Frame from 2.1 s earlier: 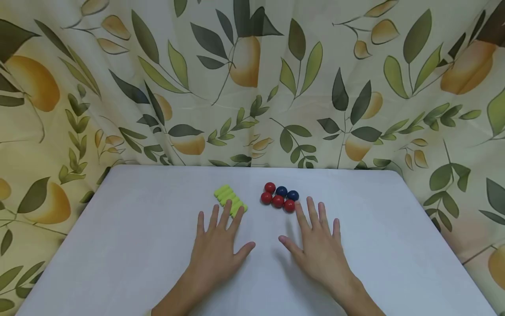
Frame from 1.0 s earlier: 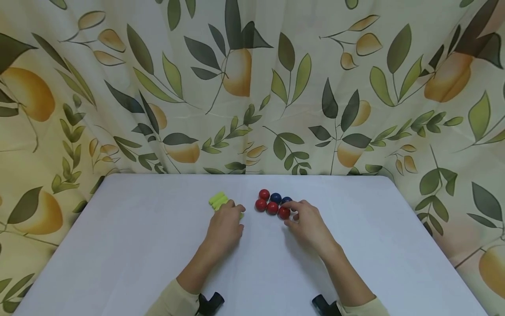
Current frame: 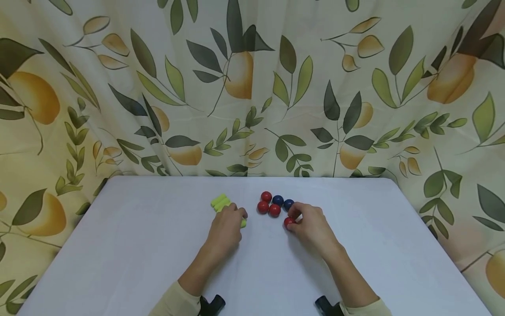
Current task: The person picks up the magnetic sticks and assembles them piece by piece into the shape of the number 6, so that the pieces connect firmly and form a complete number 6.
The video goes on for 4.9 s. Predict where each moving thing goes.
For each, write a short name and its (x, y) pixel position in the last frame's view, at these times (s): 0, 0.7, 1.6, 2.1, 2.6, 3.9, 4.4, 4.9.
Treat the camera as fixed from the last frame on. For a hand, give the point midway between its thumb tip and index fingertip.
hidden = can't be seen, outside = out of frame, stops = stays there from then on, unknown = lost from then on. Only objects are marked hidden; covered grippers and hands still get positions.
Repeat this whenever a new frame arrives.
red magnetic ball: (290, 223) (292, 225) (285, 233) stops
lime green magnetic stick: (241, 224) (245, 228) (263, 233) stops
left hand: (250, 224) (255, 227) (275, 232) (278, 234) (279, 234) (273, 210) (275, 209) (272, 214)
right hand: (296, 222) (298, 223) (291, 232) stops

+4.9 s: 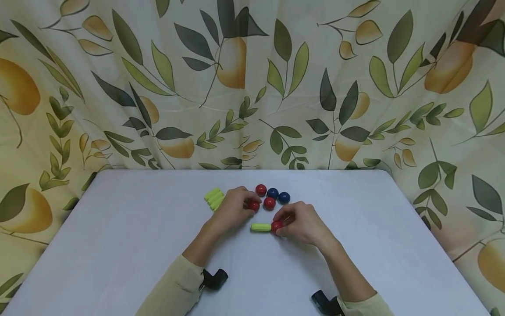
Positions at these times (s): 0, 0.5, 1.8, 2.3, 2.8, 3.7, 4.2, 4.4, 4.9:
red magnetic ball: (254, 206) (247, 215) (243, 226) stops
left hand: (267, 207) (260, 215) (256, 227) (257, 227) (257, 227) (257, 226) (255, 226) (250, 222) (241, 208)

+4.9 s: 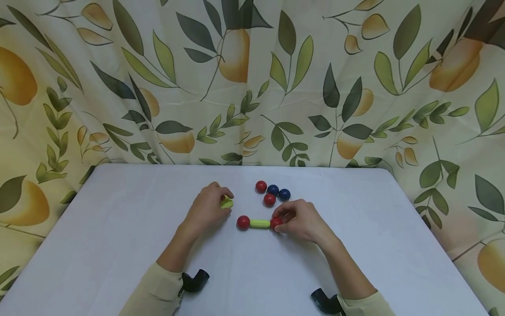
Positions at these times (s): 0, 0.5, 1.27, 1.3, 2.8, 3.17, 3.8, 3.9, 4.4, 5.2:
lime green magnetic stick: (227, 205) (230, 206) (229, 207) (229, 206) (229, 229) (234, 238) (240, 240) stops
left hand: (241, 204) (241, 205) (239, 207) (239, 207) (241, 223) (245, 232) (249, 235) stops

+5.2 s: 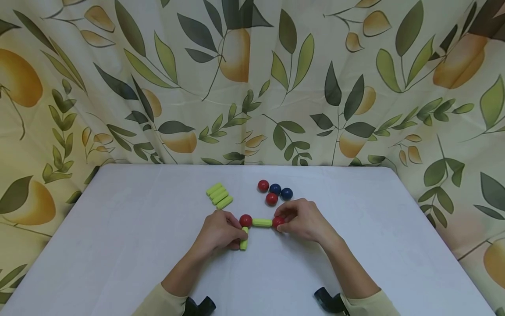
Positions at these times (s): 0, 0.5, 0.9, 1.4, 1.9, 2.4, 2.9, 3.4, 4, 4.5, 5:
left hand: (252, 233) (252, 234) (252, 234) (250, 231) (250, 223) (256, 219) stops
right hand: (284, 222) (284, 222) (284, 222) (284, 222) (284, 222) (284, 222) (285, 222) (285, 221) (299, 191) (297, 195) (297, 198)

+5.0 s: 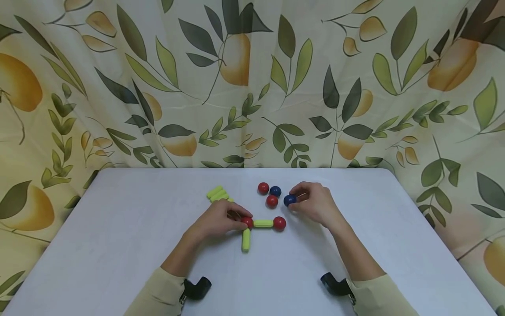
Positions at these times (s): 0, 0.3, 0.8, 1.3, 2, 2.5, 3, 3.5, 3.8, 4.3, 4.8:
blue magnetic ball: (290, 201) (286, 207) (268, 239) (258, 258) (248, 260) stops
right hand: (298, 199) (294, 207) (274, 239) (266, 260) (256, 260) (255, 259) (254, 258) (254, 258) (256, 256) (268, 240) (277, 229)

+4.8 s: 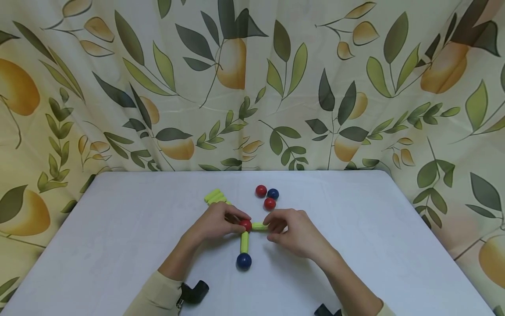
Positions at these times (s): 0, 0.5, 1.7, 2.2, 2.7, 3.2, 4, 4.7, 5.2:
lime green magnetic stick: hidden hidden hidden (224, 206) (225, 209) (225, 211) (228, 213) (234, 219) (234, 232)
left hand: (257, 224) (258, 224) (247, 214) (237, 207) (238, 209) (236, 211) (242, 213) (246, 219) (246, 228)
right hand: (275, 231) (284, 223) stops

